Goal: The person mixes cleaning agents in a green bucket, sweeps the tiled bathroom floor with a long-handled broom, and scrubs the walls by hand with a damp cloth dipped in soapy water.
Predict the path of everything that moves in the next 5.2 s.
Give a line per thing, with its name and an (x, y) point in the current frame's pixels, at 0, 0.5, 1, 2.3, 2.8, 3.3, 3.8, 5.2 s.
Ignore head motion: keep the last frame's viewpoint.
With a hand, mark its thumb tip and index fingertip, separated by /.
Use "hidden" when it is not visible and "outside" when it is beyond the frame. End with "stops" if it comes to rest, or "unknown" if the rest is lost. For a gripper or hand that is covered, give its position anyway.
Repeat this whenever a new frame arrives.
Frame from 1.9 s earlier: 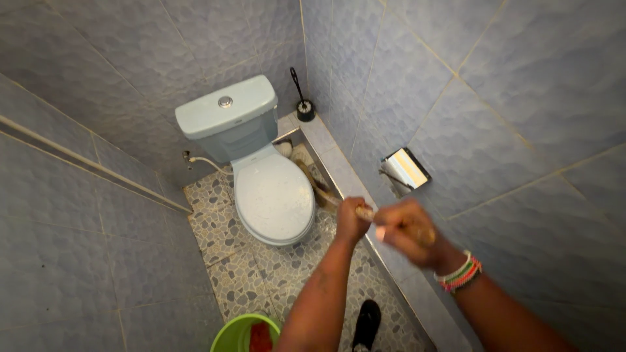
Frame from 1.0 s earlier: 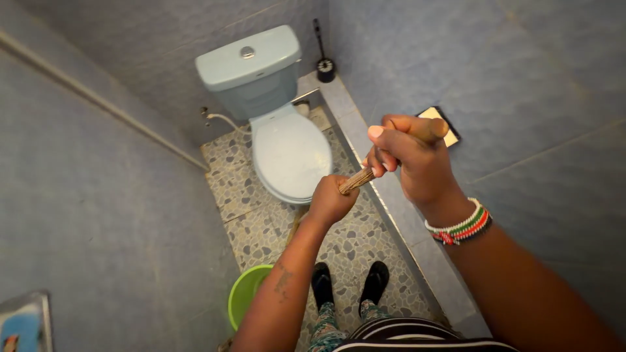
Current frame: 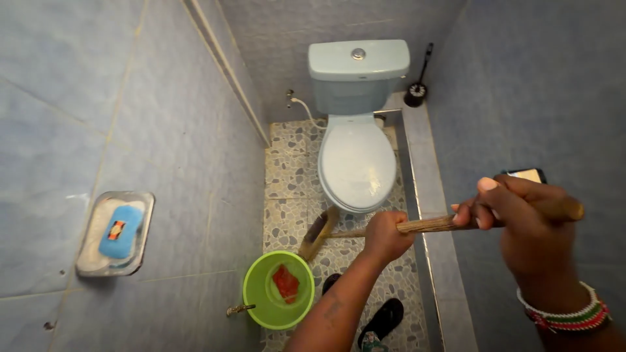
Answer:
long wooden-handled broom: (411, 227) (360, 210) (331, 183) (306, 136) (310, 149) (312, 154) (306, 147) (395, 174)
left hand: (411, 227)/(403, 232) (368, 206)/(360, 209) (340, 179)/(336, 188) (326, 129)/(315, 147) (324, 139)/(325, 156) (329, 148)/(319, 163) (318, 140)/(313, 153) (408, 190)/(402, 194)
right hand: (488, 180)/(482, 216) (424, 197)/(414, 219) (376, 134)/(375, 164) (338, 107)/(334, 128) (331, 117)/(332, 139) (352, 116)/(354, 139) (336, 120)/(336, 142) (449, 109)/(444, 142)

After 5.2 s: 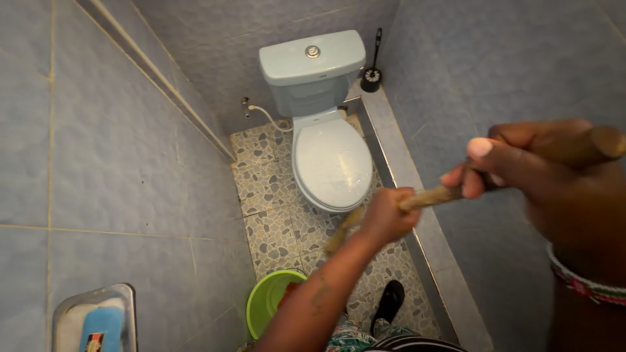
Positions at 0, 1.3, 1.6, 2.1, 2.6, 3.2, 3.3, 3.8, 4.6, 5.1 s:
long wooden-handled broom: (411, 202) (487, 220) (459, 217) (372, 218) (511, 239) (566, 197) (537, 195) (561, 204) (565, 220) (580, 214)
left hand: (417, 206)/(412, 211) (485, 224)/(478, 227) (452, 223)/(445, 224) (365, 217)/(361, 216) (498, 237)/(494, 240) (538, 184)/(531, 190) (519, 189)/(501, 189) (533, 207)/(520, 203) (517, 210)/(506, 212) (537, 216)/(523, 216)
right hand: (480, 141)/(480, 178) (589, 182)/(574, 214) (583, 163)/(557, 190) (449, 208)/(437, 231) outside outside outside outside outside outside

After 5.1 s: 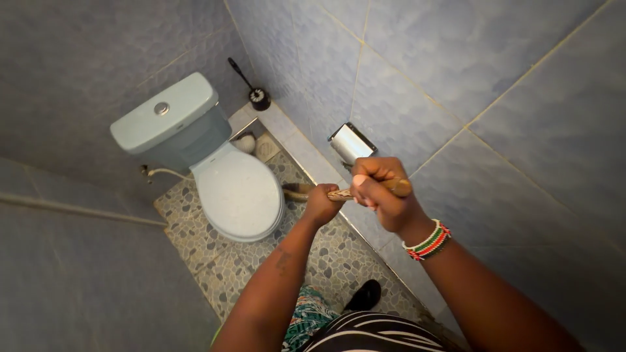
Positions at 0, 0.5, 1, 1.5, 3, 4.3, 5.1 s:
long wooden-handled broom: (335, 196) (316, 149) (304, 175) (296, 266) (241, 332) outside outside
left hand: (347, 196)/(340, 199) (333, 171)/(331, 170) (320, 194)/(312, 196) (315, 271)/(312, 272) (270, 337)/(261, 324) outside outside
right hand: (358, 180)/(372, 196) (349, 97)/(351, 117) (331, 150)/(326, 168) (310, 317)/(297, 325) outside outside outside

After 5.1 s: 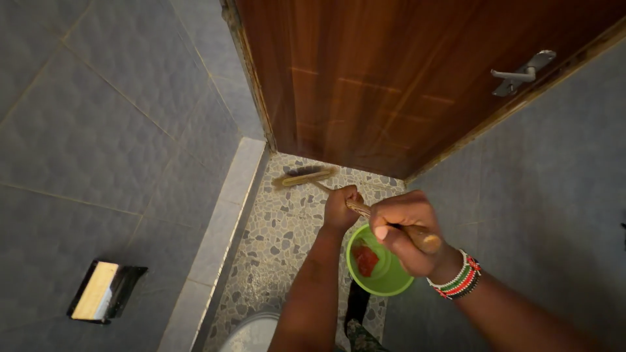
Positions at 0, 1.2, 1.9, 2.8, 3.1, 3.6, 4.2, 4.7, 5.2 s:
long wooden-handled broom: (356, 207) (366, 190) (323, 202) (329, 182) (298, 212) (317, 231) (437, 183) (444, 162) (425, 127)
left hand: (365, 202)/(355, 205) (369, 196)/(362, 194) (333, 190)/(324, 205) (342, 165)/(336, 177) (311, 205)/(307, 199) (323, 215)/(316, 234) (435, 188)/(428, 188) (435, 174)/(430, 172) (423, 158)/(415, 160)
right hand: (378, 231)/(392, 237) (392, 196)/(388, 200) (371, 173)/(389, 186) (387, 166)/(392, 180) (359, 165)/(361, 181) (369, 191)/(367, 202) (509, 146)/(496, 156) (502, 116)/(490, 123) (483, 53)/(468, 52)

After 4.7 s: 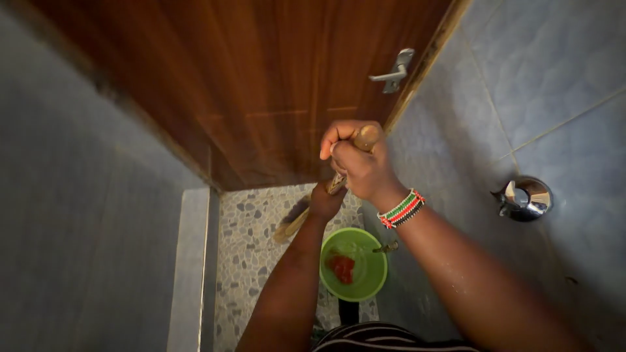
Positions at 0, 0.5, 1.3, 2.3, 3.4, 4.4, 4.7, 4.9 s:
long wooden-handled broom: (335, 184) (309, 157) (313, 208) (325, 231) (321, 192) (320, 205) (303, 242) (297, 294)
left hand: (347, 187)/(343, 186) (330, 177)/(326, 179) (331, 222)/(322, 221) (330, 239)/(321, 238) (329, 223)/(327, 220) (325, 232)/(324, 224) (303, 264)/(301, 259) (296, 319)/(294, 311)
right hand: (338, 150)/(331, 159) (306, 100)/(295, 101) (332, 206)/(324, 215) (376, 258)/(369, 257) (334, 180)/(326, 174) (319, 210)/(311, 201) (311, 257)/(300, 251) (301, 315)/(294, 327)

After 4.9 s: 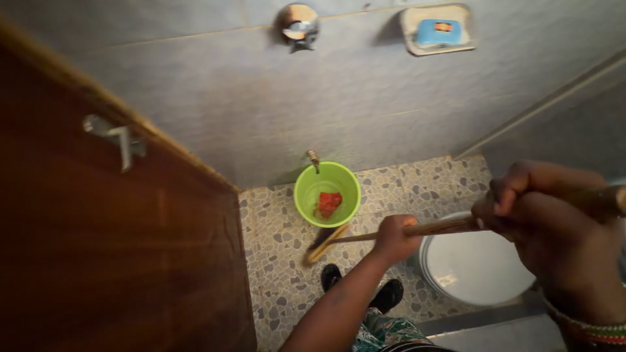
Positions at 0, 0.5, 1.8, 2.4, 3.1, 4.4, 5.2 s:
long wooden-handled broom: (417, 230) (524, 193) (624, 191) (613, 192) (594, 168) outside outside
left hand: (417, 232)/(411, 236) (503, 200)/(493, 204) (590, 196)/(570, 200) (564, 200)/(560, 201) (543, 187)/(542, 184) outside (607, 200)/(605, 198)
right hand: (491, 211)/(505, 216) outside outside outside outside outside outside

